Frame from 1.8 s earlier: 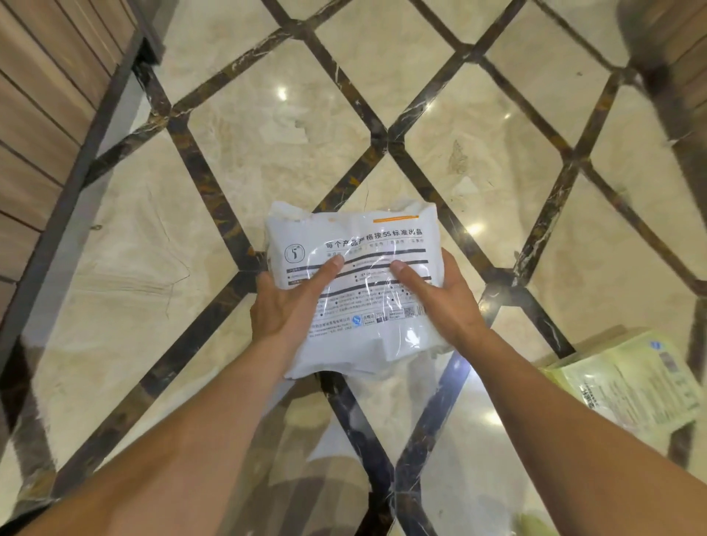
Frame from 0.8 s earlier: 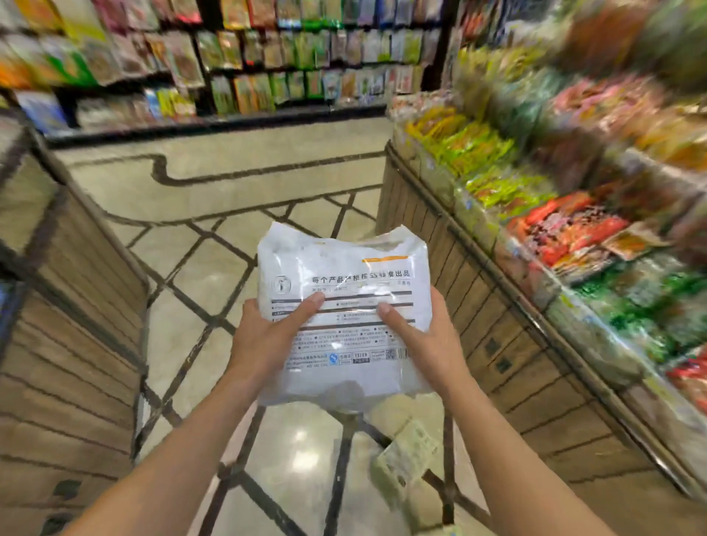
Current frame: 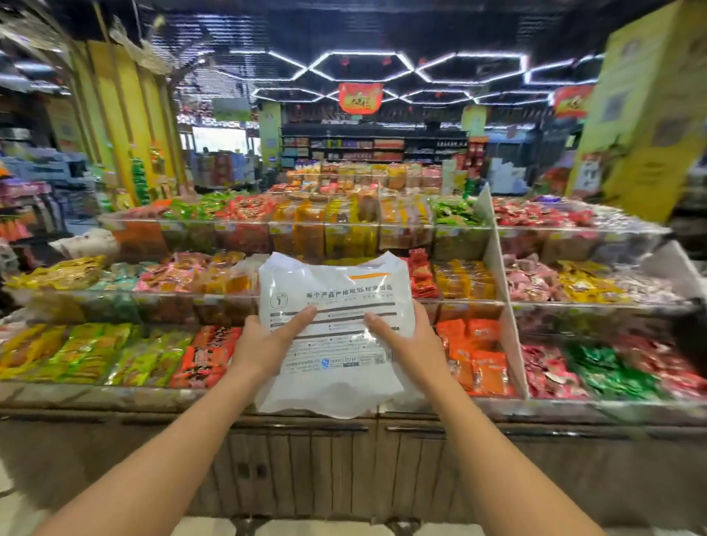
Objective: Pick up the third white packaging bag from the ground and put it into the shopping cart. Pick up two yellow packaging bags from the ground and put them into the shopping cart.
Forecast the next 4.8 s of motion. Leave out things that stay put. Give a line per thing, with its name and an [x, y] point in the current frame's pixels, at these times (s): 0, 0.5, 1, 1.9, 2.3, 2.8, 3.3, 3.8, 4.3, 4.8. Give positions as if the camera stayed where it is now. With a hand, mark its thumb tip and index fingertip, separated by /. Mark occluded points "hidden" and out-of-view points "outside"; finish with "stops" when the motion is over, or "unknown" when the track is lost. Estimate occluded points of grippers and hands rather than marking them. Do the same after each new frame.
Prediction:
white packaging bag: [337, 334] outside outside outside outside outside outside outside outside outside
left hand: [316, 312]/[299, 318] [680, 334]/[650, 326] outside outside outside outside outside outside outside outside
right hand: [364, 315]/[383, 296] outside outside outside outside outside outside outside outside outside

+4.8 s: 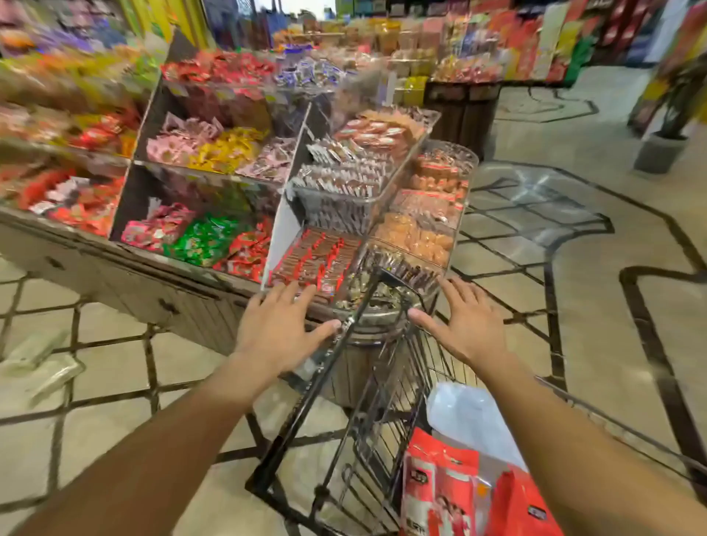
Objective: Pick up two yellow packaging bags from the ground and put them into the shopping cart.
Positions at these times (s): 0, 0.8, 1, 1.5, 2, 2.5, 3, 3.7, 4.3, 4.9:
pale yellow packaging bag: hidden [33, 349] [33, 349] [33, 349] [33, 349] [33, 349] [33, 349] [33, 349] [36, 350] [33, 364]
left hand: [342, 317]/[312, 283] outside outside outside outside outside outside outside [24, 354]/[4, 353] [28, 356]/[17, 363]
right hand: [407, 305]/[438, 272] outside outside outside outside outside outside [29, 362]/[57, 366] [42, 366]/[74, 351] [44, 357]/[66, 359]

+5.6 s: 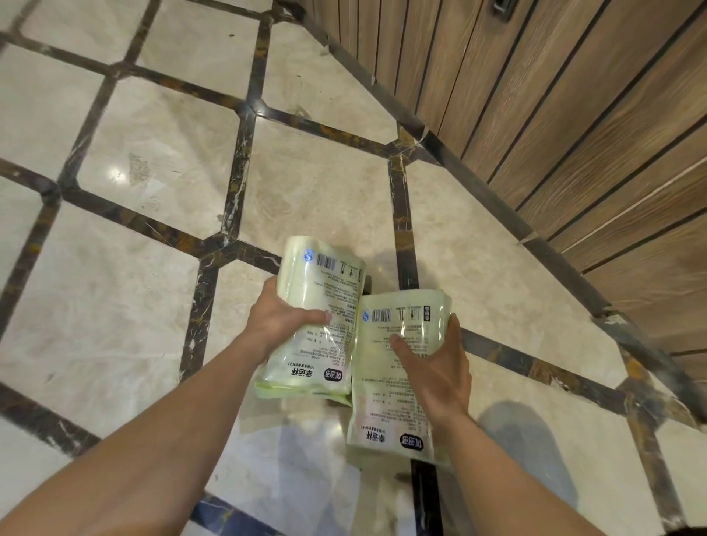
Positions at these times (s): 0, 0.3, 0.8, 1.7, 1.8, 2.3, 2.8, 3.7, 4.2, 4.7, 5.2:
pale yellow packaging bag: [315, 320] [294, 270] hidden hidden hidden hidden hidden hidden hidden hidden hidden
pale yellow packaging bag: [400, 374] [460, 302] hidden hidden hidden hidden hidden hidden hidden hidden hidden
left hand: [335, 320]/[297, 284] [331, 269]/[254, 198] unknown
right hand: [387, 329]/[442, 310] [467, 222]/[542, 208] unknown

